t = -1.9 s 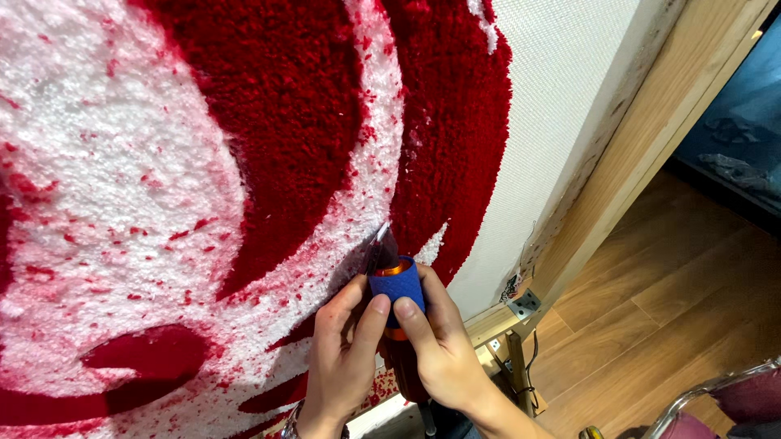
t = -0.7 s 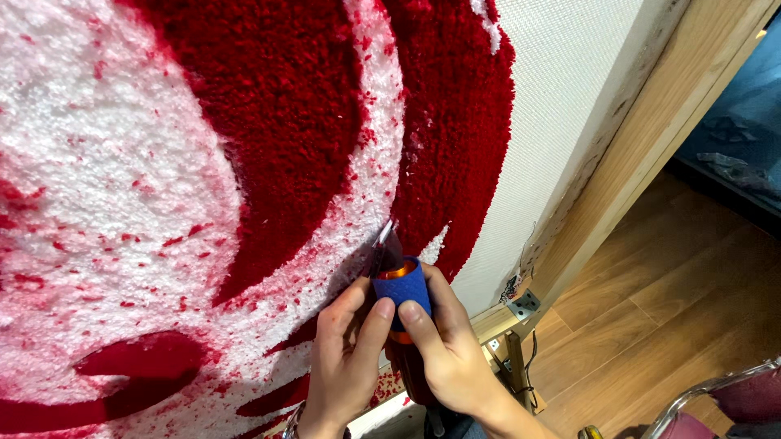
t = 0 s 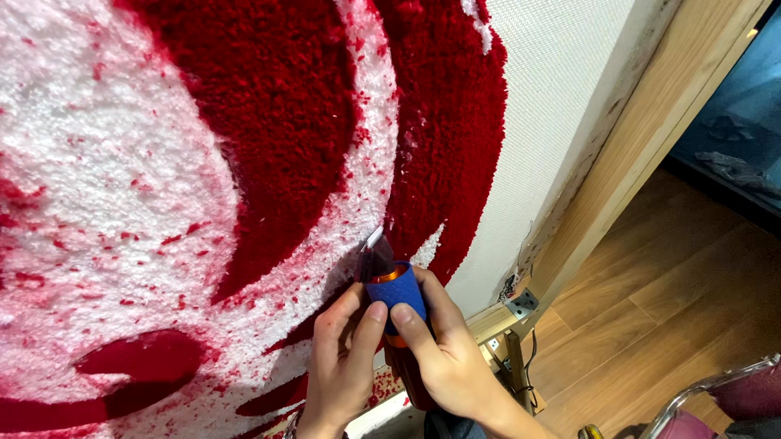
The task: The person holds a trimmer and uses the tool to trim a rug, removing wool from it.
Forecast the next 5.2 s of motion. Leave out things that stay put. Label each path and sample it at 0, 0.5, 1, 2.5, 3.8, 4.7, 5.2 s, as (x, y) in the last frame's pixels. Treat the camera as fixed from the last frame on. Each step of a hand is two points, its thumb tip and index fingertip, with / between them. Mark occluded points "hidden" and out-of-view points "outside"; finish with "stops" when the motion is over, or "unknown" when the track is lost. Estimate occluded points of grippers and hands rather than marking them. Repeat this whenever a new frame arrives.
electric trimmer with blue grip: (402, 317) (401, 312) (402, 307) (404, 306) (407, 336) (377, 342) (377, 336)
left hand: (383, 305)/(396, 313) (384, 297)/(399, 305) (386, 292)/(400, 298) (389, 291)/(394, 309) (393, 329)/(384, 285) (365, 327)/(363, 290) (366, 321)/(363, 285)
right hand: (400, 308)/(389, 276) (401, 300)/(389, 271) (404, 294)/(389, 268) (407, 294)/(392, 265) (418, 324)/(410, 289) (384, 333)/(373, 300) (385, 327)/(372, 296)

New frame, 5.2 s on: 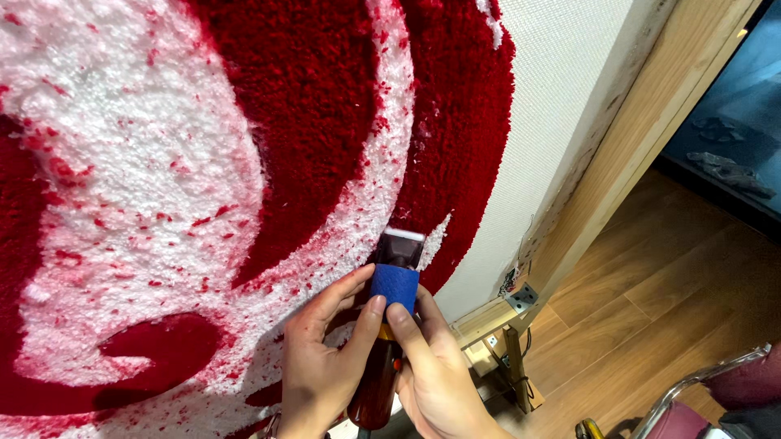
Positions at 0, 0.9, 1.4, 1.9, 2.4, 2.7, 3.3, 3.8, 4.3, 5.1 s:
electric trimmer with blue grip: (389, 317) (394, 304) (396, 299) (399, 295) (401, 291) (401, 289) (432, 305) (416, 301) (414, 291) (418, 292)
left hand: (379, 302)/(375, 269) (382, 290)/(376, 255) (384, 284)/(380, 249) (388, 280)/(384, 244) (388, 276)/(384, 241) (389, 275)/(384, 240) (406, 290)/(404, 260) (396, 287)/(395, 259) (395, 279)/(391, 251) (398, 280)/(395, 252)
right hand: (397, 309)/(383, 281) (398, 297)/(389, 268) (401, 293)/(393, 264) (404, 290)/(397, 257) (403, 286)/(398, 253) (403, 284)/(399, 251) (432, 296)/(438, 261) (420, 287)/(415, 260) (418, 279)/(414, 251) (425, 278)/(416, 252)

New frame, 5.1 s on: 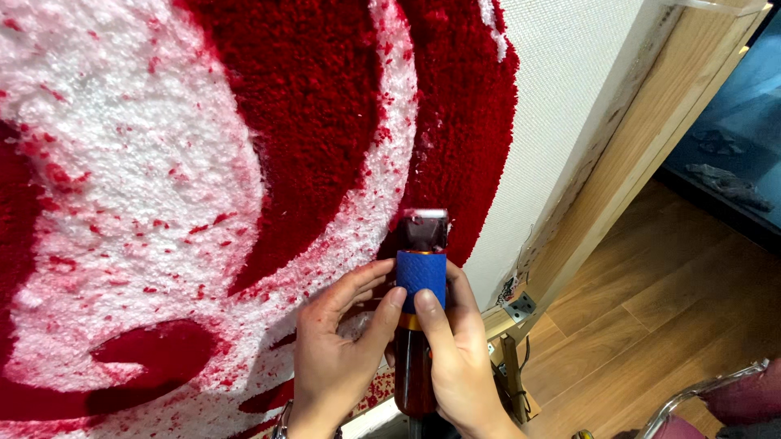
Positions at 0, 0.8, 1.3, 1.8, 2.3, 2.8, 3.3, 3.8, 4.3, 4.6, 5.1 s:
electric trimmer with blue grip: (420, 306) (418, 296) (421, 297) (420, 299) (425, 299) (426, 305) (427, 300) (429, 295) (432, 292) (430, 303) (425, 295)
left hand: (400, 294)/(397, 265) (398, 287)/(394, 256) (402, 288)/(395, 256) (401, 291)/(395, 259) (407, 289)/(399, 257) (408, 297)/(398, 267) (408, 292)/(398, 261) (410, 287)/(402, 255) (414, 286)/(404, 255) (411, 295)/(405, 267) (405, 288)/(399, 258)
right hand: (426, 292)/(418, 264) (424, 283)/(416, 260) (428, 282)/(417, 261) (428, 284)/(414, 265) (434, 282)/(413, 268) (438, 287)/(411, 276) (436, 281)/(411, 278) (439, 275)/(414, 272) (442, 274)/(418, 269) (440, 284)/(414, 279) (434, 278)/(413, 265)

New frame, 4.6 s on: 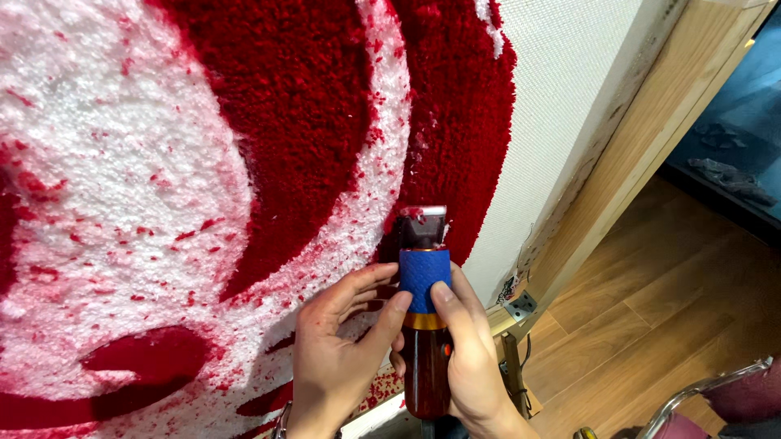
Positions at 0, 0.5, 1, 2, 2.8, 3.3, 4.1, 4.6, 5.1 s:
electric trimmer with blue grip: (426, 306) (421, 298) (423, 292) (427, 278) (461, 296) (472, 297) (480, 300) (480, 302) (473, 308)
left hand: (406, 298)/(400, 269) (400, 291)/(394, 261) (400, 286)/(393, 255) (404, 269)/(401, 243) (403, 230)/(378, 205) (403, 222)/(395, 213) (403, 197)/(399, 191) (398, 235)/(390, 226) (398, 211)/(392, 197)
right hand: (436, 287)/(410, 281) (430, 281)/(409, 267) (432, 273)/(414, 257) (435, 257)/(414, 251) (438, 306)/(469, 250) (452, 305)/(476, 250) (465, 305)/(486, 252) (468, 305)/(485, 254) (465, 308)/(481, 258)

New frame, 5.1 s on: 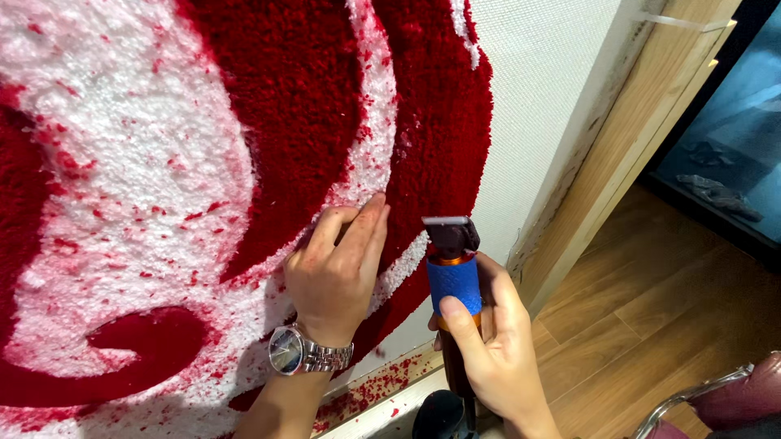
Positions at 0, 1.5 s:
electric trimmer with blue grip: (455, 302) (397, 328)
left hand: (387, 210)/(381, 197) (375, 301)/(378, 274)
right hand: (447, 301)/(463, 257) (402, 308)/(385, 296)

